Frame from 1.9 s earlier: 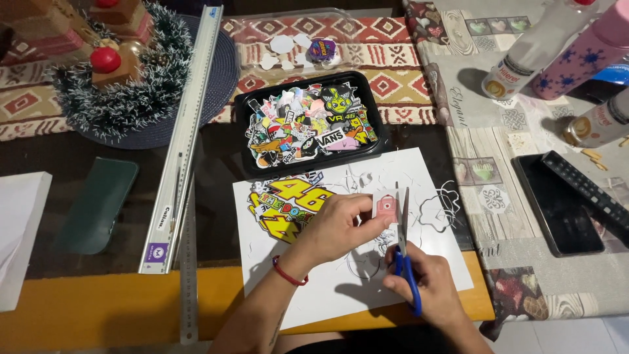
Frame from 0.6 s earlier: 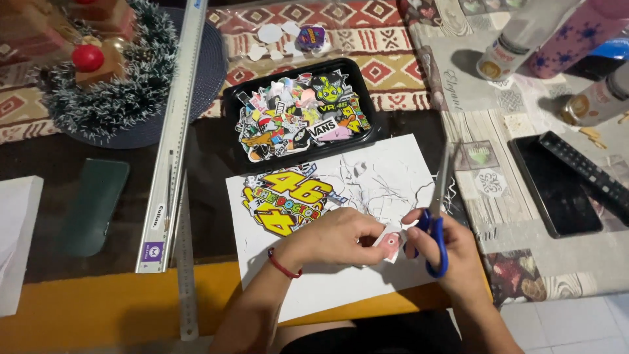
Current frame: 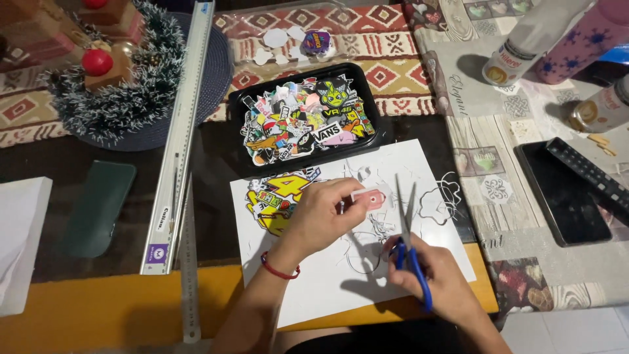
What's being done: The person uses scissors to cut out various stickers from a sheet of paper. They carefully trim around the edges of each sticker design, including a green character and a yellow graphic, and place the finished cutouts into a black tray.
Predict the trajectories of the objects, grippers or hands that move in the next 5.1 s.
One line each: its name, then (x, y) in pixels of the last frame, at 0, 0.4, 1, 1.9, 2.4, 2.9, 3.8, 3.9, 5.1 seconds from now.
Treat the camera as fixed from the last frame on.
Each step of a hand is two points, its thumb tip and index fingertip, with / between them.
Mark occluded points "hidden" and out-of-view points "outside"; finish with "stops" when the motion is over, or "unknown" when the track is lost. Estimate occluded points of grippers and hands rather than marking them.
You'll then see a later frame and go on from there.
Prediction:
blue-handled scissors: (408, 244) (401, 245) (403, 245) (432, 236) (417, 247) (417, 246) (415, 248) (413, 246) (427, 247)
small pink square sticker: (371, 200) (371, 203) (374, 204) (370, 186) (334, 133) (318, 124) stops
yellow 46 The Doctor sticker: (286, 190) (286, 190) (286, 190) (286, 190) (286, 190) (286, 190) (286, 190) (286, 190) (337, 207)
left hand: (364, 198)/(354, 208) (368, 201)/(352, 211) (369, 203)/(350, 213) (366, 188)/(367, 190) (338, 137)/(335, 120) (304, 156)/(300, 138) (264, 208)/(263, 195) (275, 204)/(270, 188) (287, 189)/(288, 190)
right hand: (388, 275)/(387, 263) (386, 281)/(389, 267) (386, 277)/(390, 263) (409, 252)/(411, 250) (397, 270)/(403, 262) (395, 268)/(402, 261) (395, 270)/(400, 261) (393, 270)/(399, 261) (401, 265)/(407, 246)

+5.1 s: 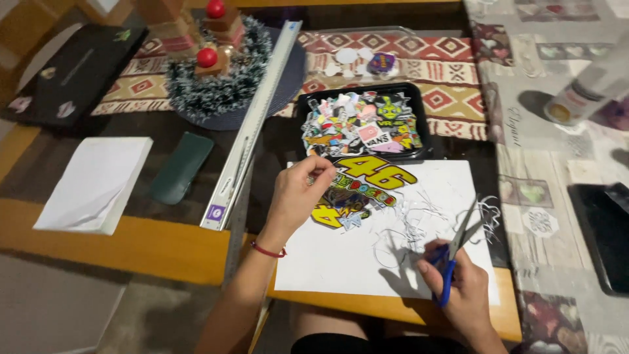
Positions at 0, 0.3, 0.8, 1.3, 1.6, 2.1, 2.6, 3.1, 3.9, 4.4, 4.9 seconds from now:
blue-handled scissors: (450, 254) (508, 240) (483, 213) (484, 224) (472, 228) (433, 256) (422, 246) (420, 244) (416, 246) (415, 246) (412, 249)
yellow 46 The Doctor sticker: (371, 179) (424, 196) (416, 208) (413, 191) (403, 170) (407, 168) (418, 179) (418, 182) (416, 175) (422, 183) (424, 186)
left hand: (332, 172)/(332, 174) (388, 169)/(384, 174) (386, 174)/(388, 176) (396, 196)/(393, 207) (387, 180)/(387, 192) (389, 177)/(386, 193) (395, 186)/(390, 199) (395, 187)/(388, 201) (392, 184)/(388, 194) (396, 188)/(390, 197) (395, 190)/(392, 195)
right hand: (422, 266)/(430, 250) (457, 242)/(480, 222) (442, 221)/(460, 208) (445, 226)/(460, 218) (439, 240)/(445, 230) (410, 280)/(423, 268) (401, 267)/(409, 258) (400, 268)/(413, 263) (395, 268)/(401, 256) (396, 270)/(403, 260) (394, 274)/(404, 268)

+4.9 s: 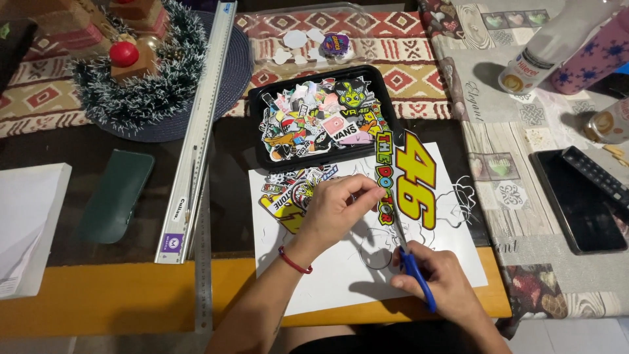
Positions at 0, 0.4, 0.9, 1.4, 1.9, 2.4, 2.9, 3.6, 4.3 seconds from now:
yellow 46 The Doctor sticker: (407, 180) (408, 181) (410, 183) (409, 182) (409, 182) (411, 183) (412, 187) (414, 188) (415, 194)
left hand: (382, 193)/(379, 198) (382, 193)/(378, 198) (390, 200)/(386, 211) (390, 199)/(387, 212) (389, 199)/(385, 211) (389, 199)/(385, 210) (389, 201)/(382, 212) (390, 201)/(381, 215) (392, 208)/(387, 219)

